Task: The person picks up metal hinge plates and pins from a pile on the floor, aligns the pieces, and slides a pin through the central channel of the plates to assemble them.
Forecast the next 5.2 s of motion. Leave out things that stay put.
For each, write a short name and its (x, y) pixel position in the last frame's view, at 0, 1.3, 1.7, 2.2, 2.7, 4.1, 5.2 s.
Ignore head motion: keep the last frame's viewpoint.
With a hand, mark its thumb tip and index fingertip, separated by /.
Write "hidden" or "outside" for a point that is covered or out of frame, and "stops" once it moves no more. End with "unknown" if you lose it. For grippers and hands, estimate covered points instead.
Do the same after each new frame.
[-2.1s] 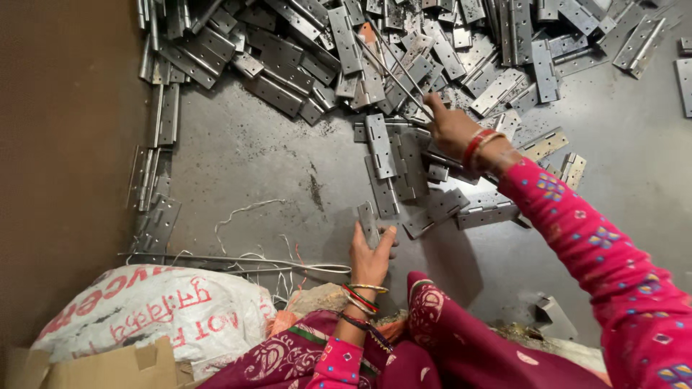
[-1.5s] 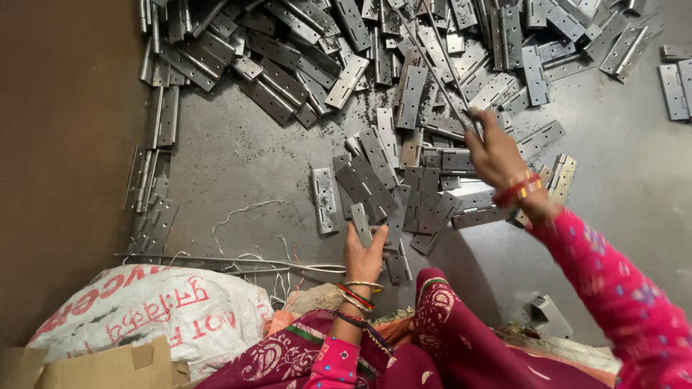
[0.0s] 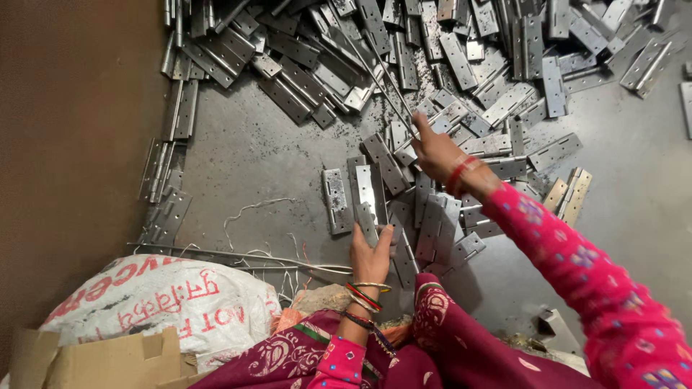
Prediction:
long bent metal rod tongs: (381, 78) (394, 149) (417, 172) (477, 159) (462, 172) stops
stack of folded steel hinges: (367, 224) (371, 221) (355, 220) (385, 230) (381, 228) (369, 223) (398, 243)
grey steel butt hinge: (438, 228) (438, 228) (438, 228) (438, 228) (438, 228) (410, 239) (428, 254)
left hand: (389, 226)/(375, 222) (394, 223)/(375, 217) (379, 223)/(367, 219) (395, 244)/(369, 225) (398, 233)/(395, 229) (395, 229)/(387, 221) (428, 263)/(413, 229)
right hand: (412, 138)/(414, 116) (441, 196)/(441, 171) (461, 228)/(463, 202) (470, 205)/(480, 194) (478, 214)/(497, 209) (433, 235)/(428, 226) (411, 286)/(413, 247)

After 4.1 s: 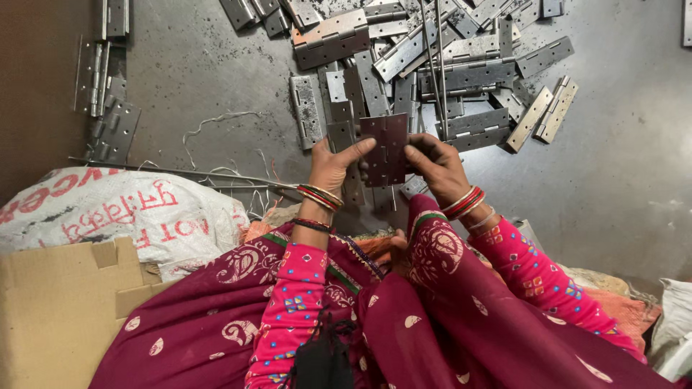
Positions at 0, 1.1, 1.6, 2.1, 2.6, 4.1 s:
stack of folded steel hinges: (342, 138) (372, 158) (358, 154) (377, 172) (360, 162) (327, 145)
grey steel butt hinge: (384, 150) (400, 165) (394, 162) (385, 154) hidden hidden
dark steel butt hinge: (477, 130) (477, 130) (477, 130) (477, 130) (471, 146) (333, 140)
left hand: (369, 144)/(361, 137) (402, 177)/(388, 144) (390, 170)/(379, 149) (367, 139)/(379, 140) (375, 148)/(376, 150) (323, 127)/(321, 120)
right hand: (409, 151)/(404, 143) (385, 204)/(389, 167) (393, 189)/(393, 173) (412, 152)/(416, 145) (480, 146)/(489, 137) (348, 122)/(369, 113)

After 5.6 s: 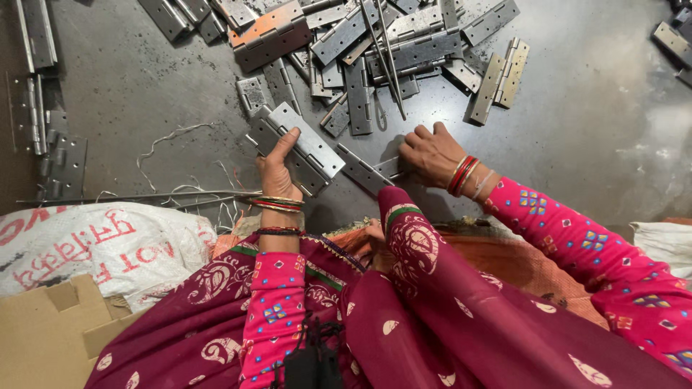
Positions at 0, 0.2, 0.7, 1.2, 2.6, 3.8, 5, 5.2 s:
stack of folded steel hinges: (297, 148) (294, 147) (298, 147) (312, 154) (394, 170) (391, 159) (674, 52) (666, 22)
folded steel hinge: (389, 171) (396, 161) (380, 155) (363, 149) hidden hidden hidden hidden
left hand: (293, 132)/(282, 122) (289, 133)/(278, 123) (297, 136)/(283, 124) (320, 144)/(309, 127) (362, 180)/(379, 144) (378, 179)/(371, 120) (348, 161)/(332, 137) (362, 168)/(348, 145)
right hand: (413, 175)/(413, 154) (410, 174)/(419, 158) (363, 166)/(359, 141) (369, 167)/(364, 153) (389, 182)/(384, 141) (389, 184)/(389, 136) outside (638, 20)/(645, 18)

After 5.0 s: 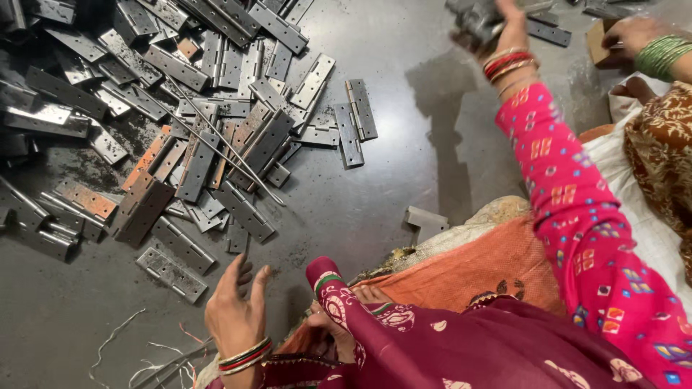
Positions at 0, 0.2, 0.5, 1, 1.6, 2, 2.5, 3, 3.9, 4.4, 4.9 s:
stack of folded steel hinges: (476, 19) (451, 6) hidden hidden hidden hidden hidden hidden hidden hidden hidden
small bunch of steel hinges: hidden hidden hidden hidden (234, 141) (231, 159) (235, 223) (260, 236) (260, 257) (265, 248) (234, 246)
dark steel butt hinge: hidden hidden hidden hidden (244, 191) (268, 201) (256, 211) (251, 233) (241, 230) stops
dark folded steel hinge: hidden hidden hidden hidden hidden (277, 244) (277, 244) (277, 244) (281, 232) (281, 230) (284, 239)
left hand: (265, 268)/(242, 255) (284, 263)/(263, 249) (286, 261)/(265, 250) (292, 258)/(270, 247) (252, 167)/(189, 151) (251, 201)/(238, 198) (238, 246)/(239, 244) (265, 251)/(270, 248) (241, 249)/(239, 244) (282, 260)/(249, 261) (247, 248)/(232, 257)
right hand: outside (428, 18)/(437, 8) (294, 197)/(305, 183) (248, 210)/(206, 150) (291, 203)/(298, 155) (298, 208)/(312, 172) (297, 212)/(299, 167) (286, 211)/(289, 204) (312, 236)/(300, 209) (307, 236)/(306, 210) (307, 226)/(295, 212)

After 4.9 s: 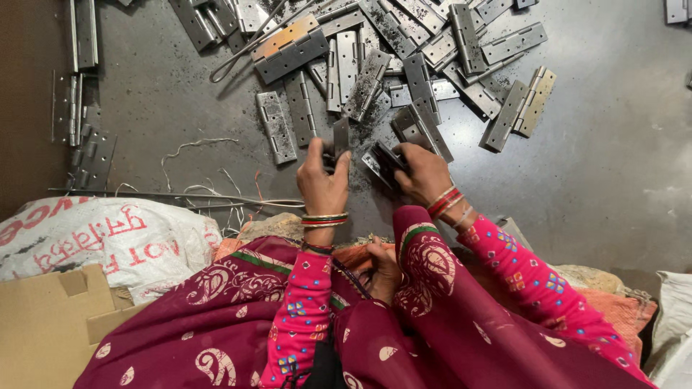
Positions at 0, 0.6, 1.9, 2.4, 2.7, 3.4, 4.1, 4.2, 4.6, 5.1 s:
small bunch of steel hinges: (339, 143) (330, 138) (359, 170) (359, 171) (353, 166) (342, 161) (349, 165) (349, 166) (353, 169) (367, 170)
dark steel butt hinge: (422, 130) (422, 130) (415, 132) (437, 144) (419, 154) (348, 158) hidden hidden hidden hidden
dark folded steel hinge: (386, 168) (421, 148) (362, 172) hidden hidden hidden hidden hidden hidden hidden
steel butt hinge: hidden hidden hidden hidden hidden (420, 129) (433, 145) stops
left hand: (347, 152)/(331, 150) (331, 141)/(319, 125) (372, 155)/(371, 157) (370, 154)/(365, 152) (363, 150)/(365, 153) (353, 150)/(345, 142) (362, 151)/(356, 147) (362, 153)/(356, 148) (365, 156)/(361, 151) (385, 163)/(379, 156)
right hand: (397, 172)/(397, 152) (421, 146)/(424, 126) (421, 166)/(437, 143) (450, 152)/(452, 146) (426, 165)/(430, 152) (424, 158)/(437, 132) (428, 170)/(446, 146) (431, 170)/(446, 147) (431, 165)/(447, 152) (440, 159)/(444, 150)

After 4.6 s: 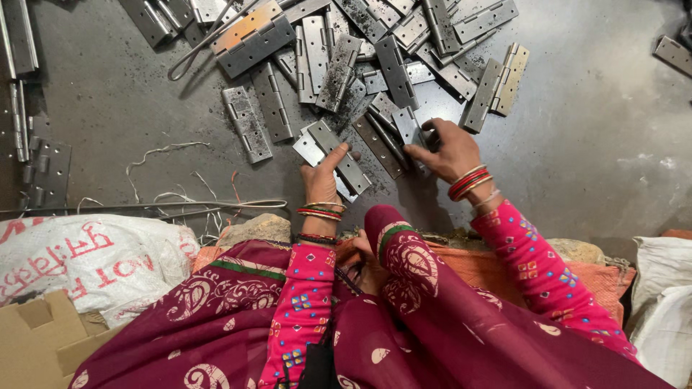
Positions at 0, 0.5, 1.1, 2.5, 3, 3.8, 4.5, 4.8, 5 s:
small bunch of steel hinges: (332, 161) (347, 161) (341, 162) (353, 158) (338, 158) stops
steel butt hinge: (410, 130) (413, 130) (477, 111) (385, 159) (485, 116) (345, 156) hidden hidden hidden
steel butt hinge: (385, 111) (385, 111) (385, 111) (385, 111) (385, 111) (394, 118) (394, 119) (440, 117) (428, 112)
left hand: (344, 147)/(339, 142) (365, 153)/(358, 146) (356, 152)/(349, 149) (373, 154)/(366, 139) (353, 147)/(344, 140) (340, 148)/(342, 136) (339, 142)/(331, 132) stops
right hand: (411, 151)/(427, 136) (420, 144)/(423, 134) (464, 140)/(479, 127) (398, 188)/(398, 162) (444, 128)/(462, 126) (399, 141)/(416, 127) (397, 128)/(410, 121) (438, 126)/(443, 113) (423, 120)/(427, 117)

